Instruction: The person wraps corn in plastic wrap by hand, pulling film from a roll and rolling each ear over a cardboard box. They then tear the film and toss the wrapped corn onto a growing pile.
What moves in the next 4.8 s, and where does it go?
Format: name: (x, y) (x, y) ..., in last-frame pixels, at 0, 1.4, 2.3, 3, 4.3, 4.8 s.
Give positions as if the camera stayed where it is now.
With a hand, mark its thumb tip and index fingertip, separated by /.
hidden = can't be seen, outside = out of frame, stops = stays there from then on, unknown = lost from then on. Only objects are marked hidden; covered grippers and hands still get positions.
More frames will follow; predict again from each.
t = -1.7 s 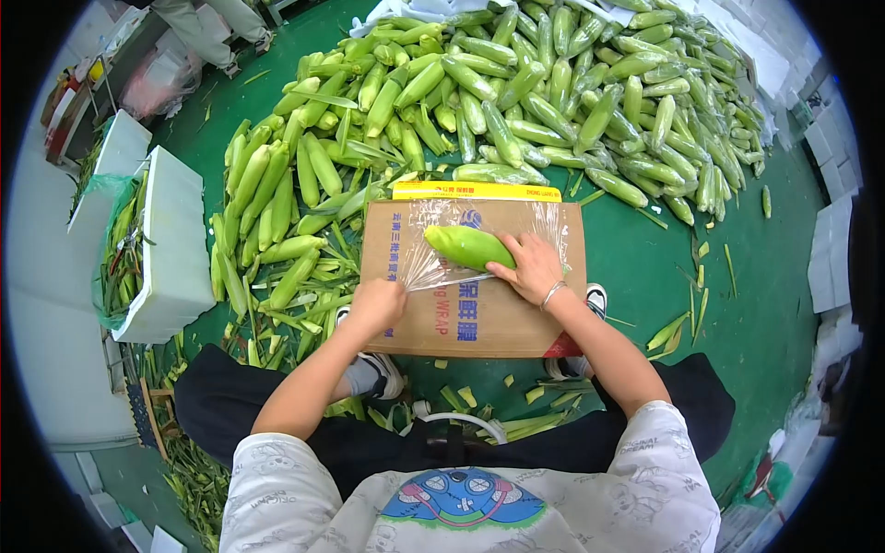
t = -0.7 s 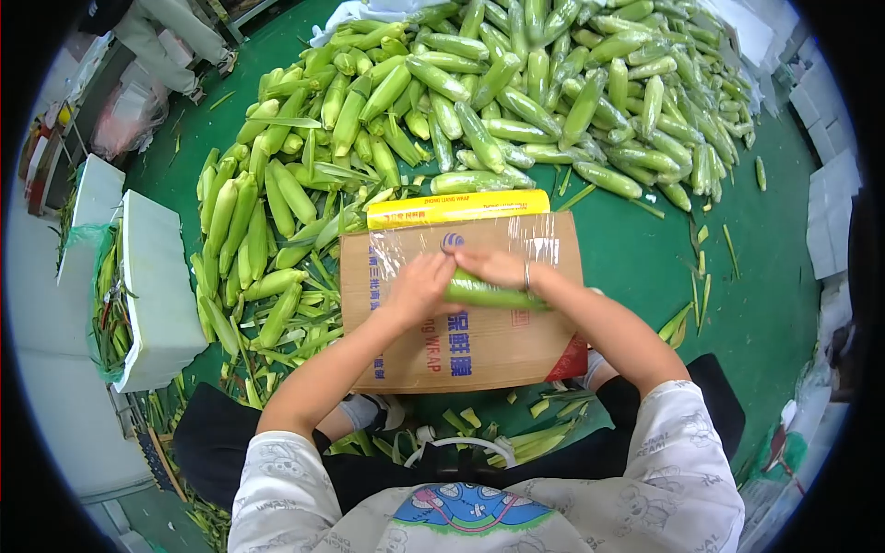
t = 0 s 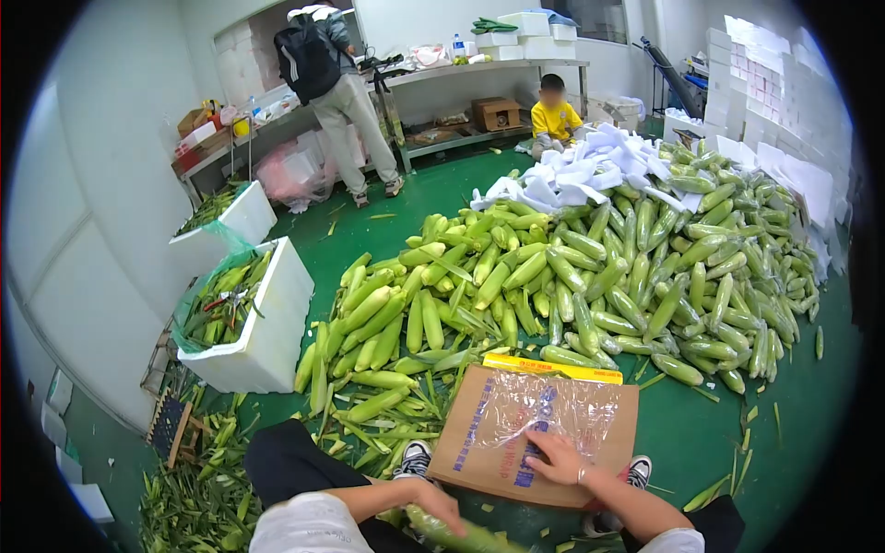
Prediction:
ear of corn: (463, 534) (605, 318) stops
ear of corn: (376, 405) (372, 390) (543, 408) (528, 470) (458, 452) (635, 283)
left hand: (461, 533)/(448, 530) (370, 409)/(357, 393) (543, 414)/(539, 386) (545, 441)/(540, 436) (471, 403)/(470, 400) (511, 422)/(505, 405)
right hand: (530, 462)/(531, 433) (567, 393)/(567, 388) (559, 410)/(572, 400) (539, 469)/(556, 452) (497, 459)/(493, 463) (569, 368)/(572, 367)

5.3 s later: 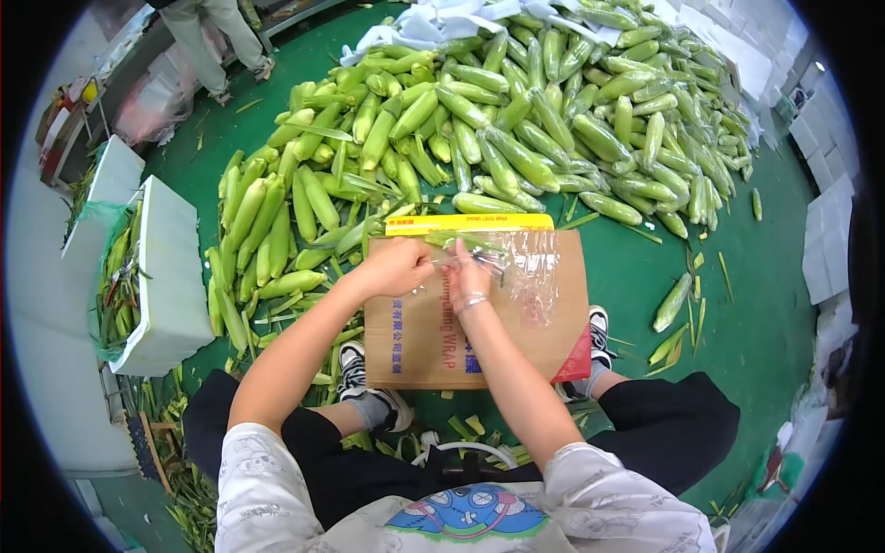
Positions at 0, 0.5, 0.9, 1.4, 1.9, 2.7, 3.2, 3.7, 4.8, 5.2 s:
ear of corn: (290, 285) (290, 285) (296, 280) (296, 280) (284, 258) (482, 282) (470, 297) (491, 300) (480, 407) (429, 332)
loose green corn husk: (456, 242) (308, 424) hidden hidden hidden hidden hidden hidden hidden hidden
left hand: (427, 266)/(417, 268) (407, 331)/(407, 327) (292, 285)/(292, 270) (279, 280)/(281, 272) (300, 278)/(282, 266) (496, 293)/(501, 252) (390, 295)/(382, 310) (469, 306)/(450, 286) (468, 425)/(456, 428) (392, 285)/(393, 280)
right hand: (463, 239)/(464, 243) (300, 432)/(310, 426) (398, 361)/(398, 355) (548, 316)/(552, 301) (555, 323)/(566, 314) (511, 274)/(513, 257) (500, 324)/(505, 286) (504, 256)/(513, 241) (492, 357)/(483, 338) (487, 302)/(475, 311)

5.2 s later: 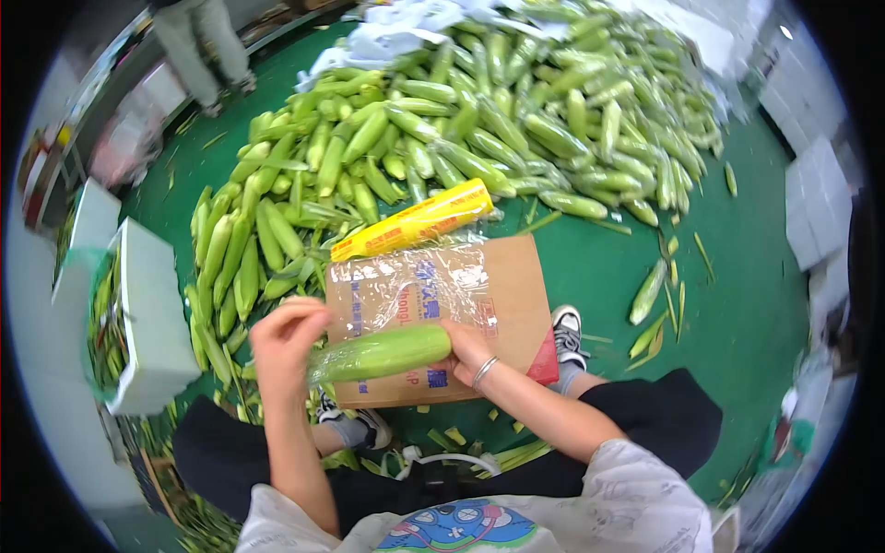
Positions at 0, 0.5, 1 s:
ear of corn: (383, 353) (514, 189) (530, 141)
left hand: (323, 316)/(325, 311) (465, 205)/(443, 190) (427, 252)/(423, 220)
right hand: (435, 319)/(426, 328) (508, 219)/(524, 219) (503, 238)/(512, 231)

